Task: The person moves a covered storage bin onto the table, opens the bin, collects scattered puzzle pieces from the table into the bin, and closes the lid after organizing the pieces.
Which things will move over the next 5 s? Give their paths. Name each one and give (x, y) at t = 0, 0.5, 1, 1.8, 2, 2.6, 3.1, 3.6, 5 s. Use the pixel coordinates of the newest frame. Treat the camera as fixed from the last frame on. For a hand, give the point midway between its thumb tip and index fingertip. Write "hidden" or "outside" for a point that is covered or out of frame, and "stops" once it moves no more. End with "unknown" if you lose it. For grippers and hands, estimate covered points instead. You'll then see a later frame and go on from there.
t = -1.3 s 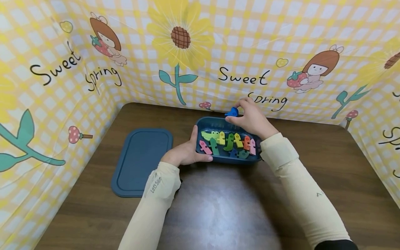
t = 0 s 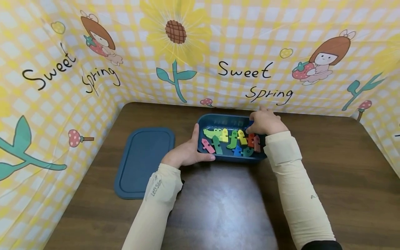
dark blue rectangular bin lid: (145, 161) (145, 161) (145, 161) (145, 161) (145, 161) (145, 161) (145, 161) (145, 161) (138, 147)
left hand: (199, 139) (199, 139) (200, 140) (212, 126) (214, 128) (153, 156) (122, 178) (119, 185) (108, 167)
right hand: (240, 126) (240, 126) (238, 121) (263, 128) (261, 129) (210, 143) (167, 162) (160, 181) (159, 154)

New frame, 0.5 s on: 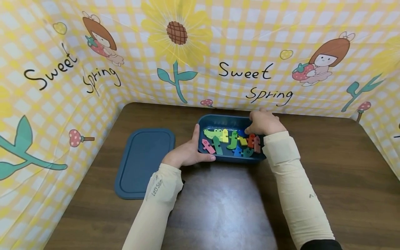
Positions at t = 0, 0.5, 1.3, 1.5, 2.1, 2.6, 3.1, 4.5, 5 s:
dark blue rectangular bin lid: (145, 162) (145, 162) (145, 162) (145, 162) (145, 162) (145, 162) (145, 162) (138, 147) (162, 149)
left hand: (199, 139) (201, 140) (213, 126) (215, 128) (154, 156) (122, 178) (119, 185) (109, 167) (125, 155)
right hand: (240, 127) (238, 121) (264, 129) (261, 130) (211, 143) (168, 162) (160, 181) (159, 154) (198, 128)

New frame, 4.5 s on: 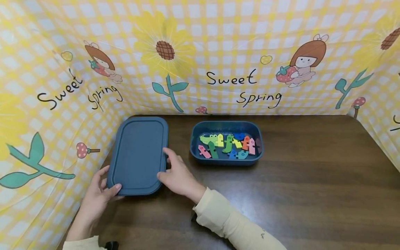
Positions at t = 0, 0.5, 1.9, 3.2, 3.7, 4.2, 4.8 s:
dark blue rectangular bin lid: (139, 155) (160, 155) (223, 131) (225, 140) stops
left hand: (111, 173) (124, 161) (184, 125) (189, 133) (192, 137) (209, 142) (215, 139)
right hand: (155, 159) (188, 133) (251, 127) (252, 139) (251, 140) (232, 141) (222, 139)

